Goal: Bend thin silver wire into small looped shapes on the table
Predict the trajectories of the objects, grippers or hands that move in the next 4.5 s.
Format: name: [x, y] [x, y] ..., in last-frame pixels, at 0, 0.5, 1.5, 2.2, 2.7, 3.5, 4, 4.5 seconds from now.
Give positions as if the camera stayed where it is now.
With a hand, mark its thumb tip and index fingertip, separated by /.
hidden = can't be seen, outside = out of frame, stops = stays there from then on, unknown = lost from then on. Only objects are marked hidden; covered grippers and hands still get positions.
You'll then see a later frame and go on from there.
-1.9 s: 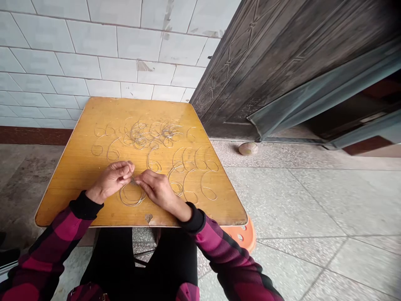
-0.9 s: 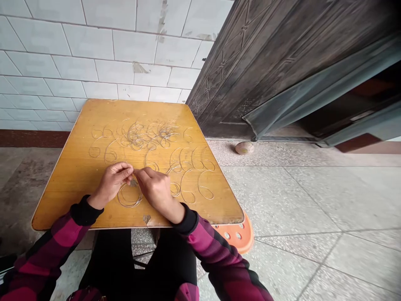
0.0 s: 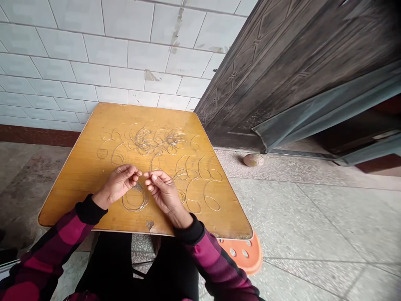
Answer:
thin silver wire: [142, 174] [141, 167] [145, 168] [143, 168] [145, 168] [155, 169] stops
left hand: [135, 169]/[134, 173] [136, 166]/[136, 164] [139, 170]/[140, 175] [135, 167]/[137, 171] [137, 168]/[139, 172] [142, 174]/[142, 178] [137, 171]/[138, 171] [136, 170]/[137, 171]
right hand: [151, 176]/[150, 175] [148, 172]/[143, 166] [150, 171]/[143, 172] [147, 170]/[146, 173] [149, 168]/[148, 170] [162, 171]/[164, 170] [163, 177]/[163, 173] [139, 209]/[141, 212]

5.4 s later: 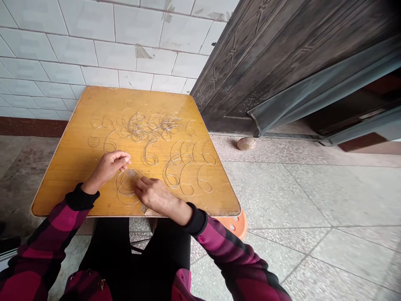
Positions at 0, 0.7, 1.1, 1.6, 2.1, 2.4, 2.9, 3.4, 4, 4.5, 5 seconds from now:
thin silver wire: [132, 191] [144, 166] [133, 163] [131, 156] [132, 152] [132, 160] [131, 159] [122, 158] [128, 154] [127, 157] [126, 153]
left hand: [130, 159]/[131, 160] [126, 155]/[128, 154] [131, 159]/[128, 156] [118, 147]/[114, 147] [115, 146]/[113, 146] [132, 159]/[130, 158] [122, 151]/[119, 152] [105, 145]/[104, 143] [103, 141]/[101, 143] [126, 152]/[126, 153] [129, 153]/[129, 155]
right hand: [138, 189]/[139, 193] [154, 165]/[153, 165] [142, 165]/[142, 162] [148, 164]/[147, 161] [150, 159]/[152, 157] [144, 163]/[144, 160] [144, 167]/[145, 164] [143, 170]/[144, 166] [148, 164]/[150, 162] [147, 160]/[144, 160] [145, 158]/[138, 150]

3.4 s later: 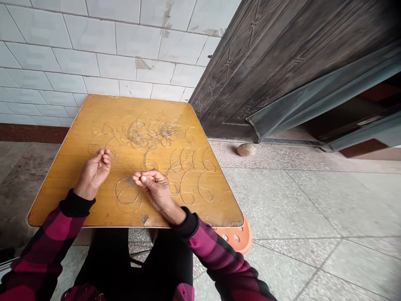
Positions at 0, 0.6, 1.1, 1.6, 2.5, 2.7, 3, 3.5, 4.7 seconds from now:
thin silver wire: [122, 166] [128, 162] [126, 165] [125, 161] [131, 161] [133, 162] [134, 162] [131, 159] [149, 165]
left hand: [105, 152]/[103, 151] [103, 149]/[101, 151] [125, 161]/[125, 161] [128, 161]/[128, 162] [131, 165]/[133, 169] [132, 166]/[134, 170] [134, 167]/[134, 172] [132, 165]/[132, 166] [128, 165]/[128, 163]
right hand: [142, 178]/[143, 175] [147, 173]/[149, 170] [146, 169]/[143, 168] [144, 167]/[137, 158] [143, 167]/[135, 160] [142, 165]/[136, 160] [141, 164]/[135, 159] [140, 163]/[138, 162] [157, 167]/[156, 164]

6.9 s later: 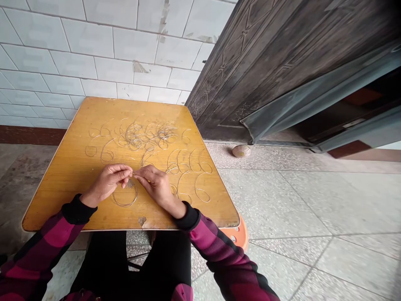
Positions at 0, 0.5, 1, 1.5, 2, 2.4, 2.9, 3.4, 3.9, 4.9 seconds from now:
thin silver wire: [133, 174] [127, 177] [126, 176] [136, 172] [124, 164] [129, 167] [130, 165] [133, 167] [133, 168] [131, 165]
left hand: [131, 173]/[132, 172] [120, 163]/[117, 164] [94, 146]/[90, 150] [135, 172]/[133, 173] [126, 166]/[125, 169] [127, 167]/[127, 170] [127, 166]/[130, 168] [129, 169]/[131, 172] [130, 171]/[130, 178] [126, 165]/[126, 171]
right hand: [137, 177]/[133, 176] [138, 182]/[132, 181] [145, 182]/[141, 185] [142, 178]/[137, 173] [144, 176]/[143, 172] [144, 172]/[138, 168] [138, 171]/[130, 168] [137, 173]/[133, 174] [137, 169]/[133, 171] [133, 173]/[133, 173]

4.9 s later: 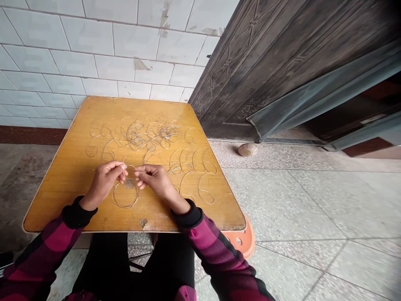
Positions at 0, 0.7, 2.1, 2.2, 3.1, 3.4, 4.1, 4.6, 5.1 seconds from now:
thin silver wire: [131, 166] [145, 166] hidden hidden hidden hidden hidden hidden hidden
thin silver wire: hidden hidden hidden hidden [128, 193] [135, 180] [147, 169] [151, 170] [129, 176]
thin silver wire: hidden hidden hidden hidden [129, 193] [137, 179] [148, 167] [152, 166] [141, 165]
left hand: [126, 166]/[127, 172] [129, 169]/[130, 168] [125, 168]/[125, 167] [125, 168]/[125, 167] [123, 166]/[123, 166] [125, 169]/[125, 167] [134, 198]/[130, 202] [130, 197]/[123, 199] [127, 172]/[128, 175]
right hand: [134, 174]/[134, 173] [151, 168]/[154, 166] [132, 202]/[132, 204] [128, 203]/[129, 205] [134, 195]/[133, 196] [142, 185]/[139, 184] [155, 170]/[155, 170] [165, 159]/[165, 162] [132, 181]/[129, 181]

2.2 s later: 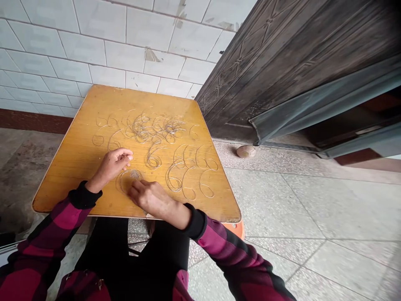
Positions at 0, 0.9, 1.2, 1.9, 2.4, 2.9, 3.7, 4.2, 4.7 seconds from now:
thin silver wire: hidden [134, 182] [142, 170] [155, 159] [159, 161] [138, 166] [141, 174] [152, 188] [155, 191]
thin silver wire: hidden [135, 182] [144, 169] [156, 158] [161, 157] [149, 156] [153, 167] [164, 160] [159, 157]
left hand: [133, 157]/[133, 157] [132, 156]/[131, 156] [133, 159]/[132, 157] [140, 187]/[136, 190] [136, 186]/[129, 187] [137, 161]/[137, 165] [138, 166]/[136, 173] [144, 169]/[140, 176] [146, 170]/[141, 178]
right hand: [134, 192]/[134, 193] [140, 184]/[138, 185] [149, 175]/[145, 173] [163, 161]/[162, 161] [174, 151]/[173, 154] [139, 170]/[136, 171] [144, 168]/[141, 162] [153, 158]/[150, 157] [151, 161]/[147, 162]

